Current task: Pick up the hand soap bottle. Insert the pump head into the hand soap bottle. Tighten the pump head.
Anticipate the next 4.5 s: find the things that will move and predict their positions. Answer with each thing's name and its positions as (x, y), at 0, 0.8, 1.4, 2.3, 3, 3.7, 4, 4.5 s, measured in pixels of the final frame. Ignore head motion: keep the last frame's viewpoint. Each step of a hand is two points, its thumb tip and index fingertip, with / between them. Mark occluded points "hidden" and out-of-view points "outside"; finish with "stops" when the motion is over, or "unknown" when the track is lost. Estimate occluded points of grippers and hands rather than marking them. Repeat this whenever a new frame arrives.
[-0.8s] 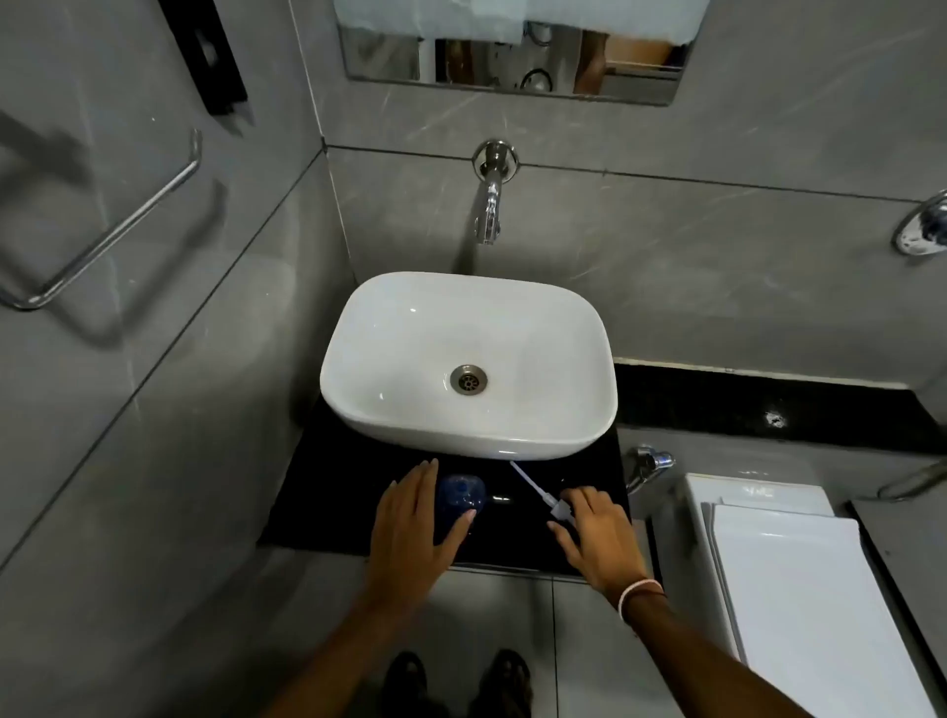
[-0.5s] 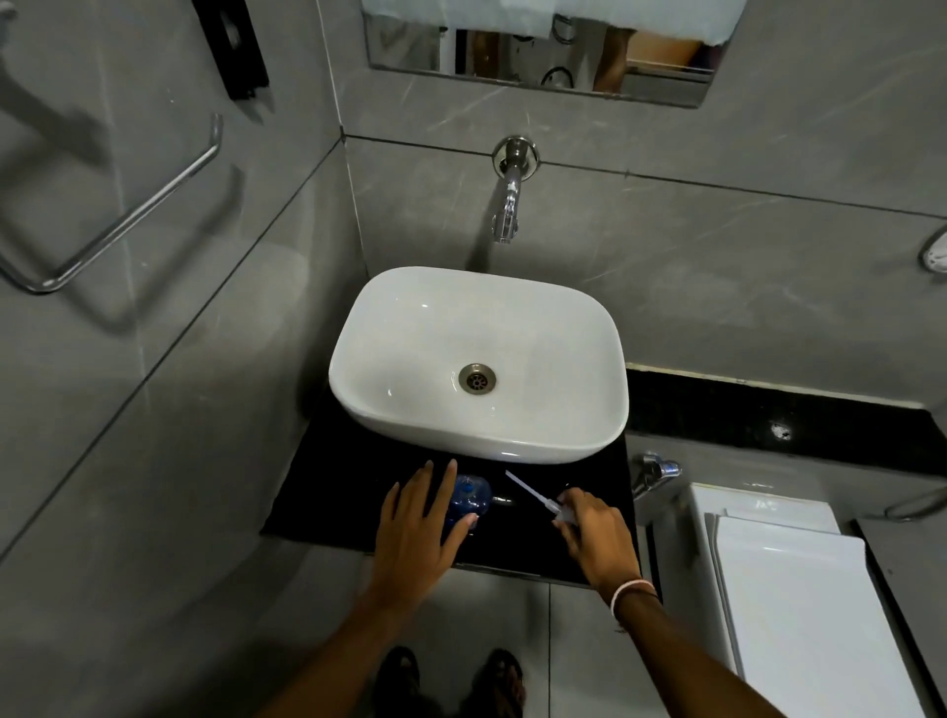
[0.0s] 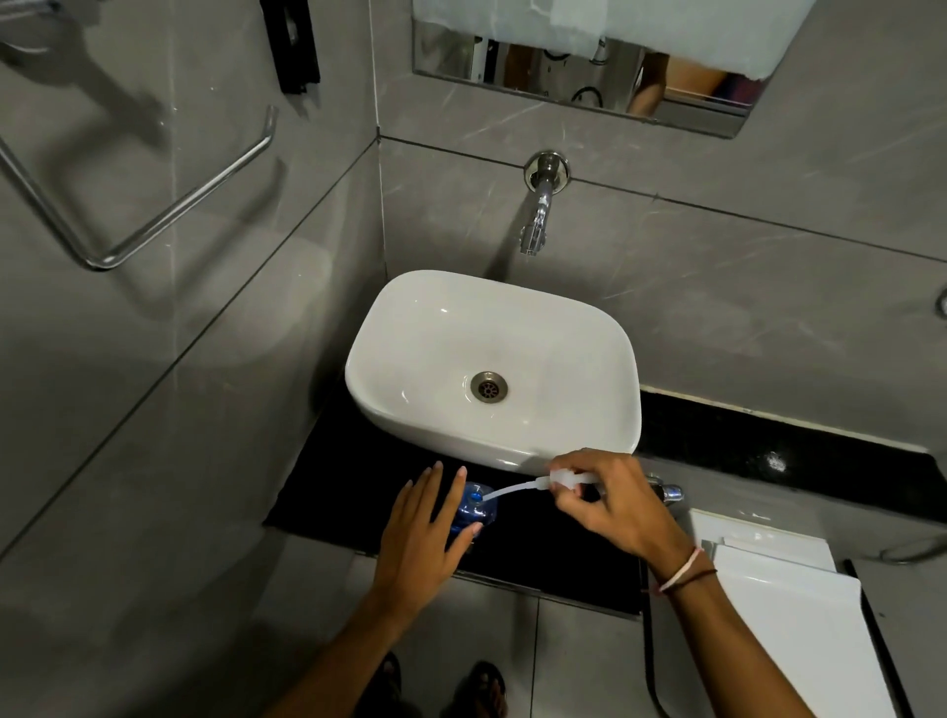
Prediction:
white pump head with tube: (559, 480) (472, 485) stops
right hand: (555, 487)/(546, 484) (480, 481)/(465, 471) (472, 517)/(474, 455) (468, 512)/(479, 474) (468, 499)/(467, 487) (469, 498)/(467, 484) (468, 507)/(480, 466) (467, 484)/(473, 481)

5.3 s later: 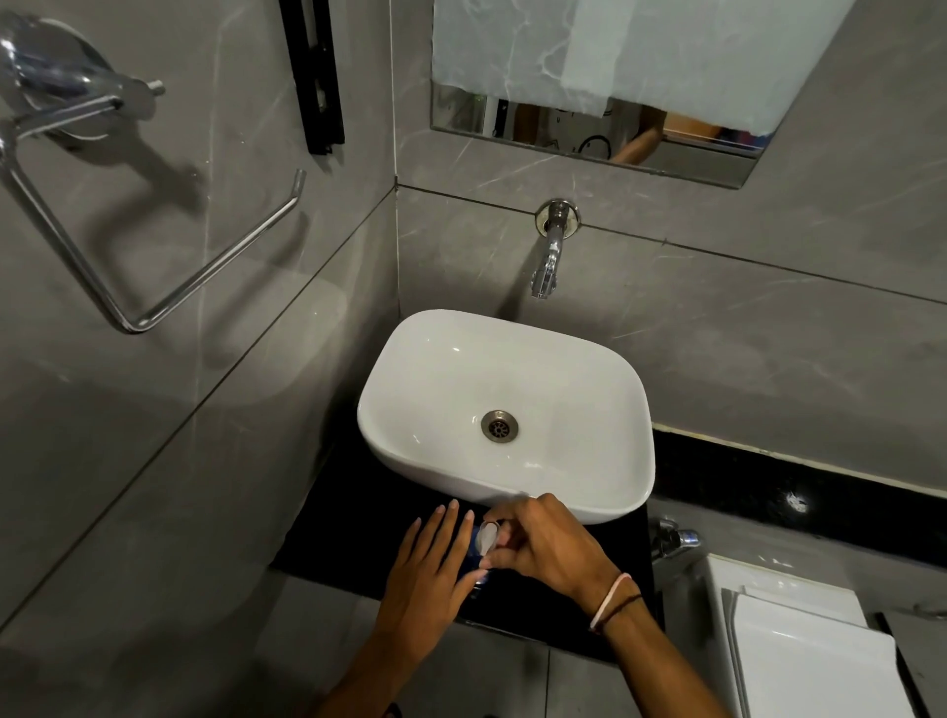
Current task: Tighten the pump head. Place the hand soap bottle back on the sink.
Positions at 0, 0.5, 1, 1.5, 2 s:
blue hand soap bottle: (478, 551) (480, 548) (484, 548) (414, 525) (355, 503)
white pump head with tube: (487, 537) (487, 538) (488, 536) (414, 511) (348, 488)
left hand: (480, 571)/(464, 525) (480, 571)/(465, 526) (473, 566)/(451, 524) (398, 535)/(393, 506) (327, 517)/(323, 483)
right hand: (480, 560)/(490, 536) (486, 553)/(494, 547) (514, 582)/(513, 521) (422, 549)/(432, 506) (354, 525)/(369, 480)

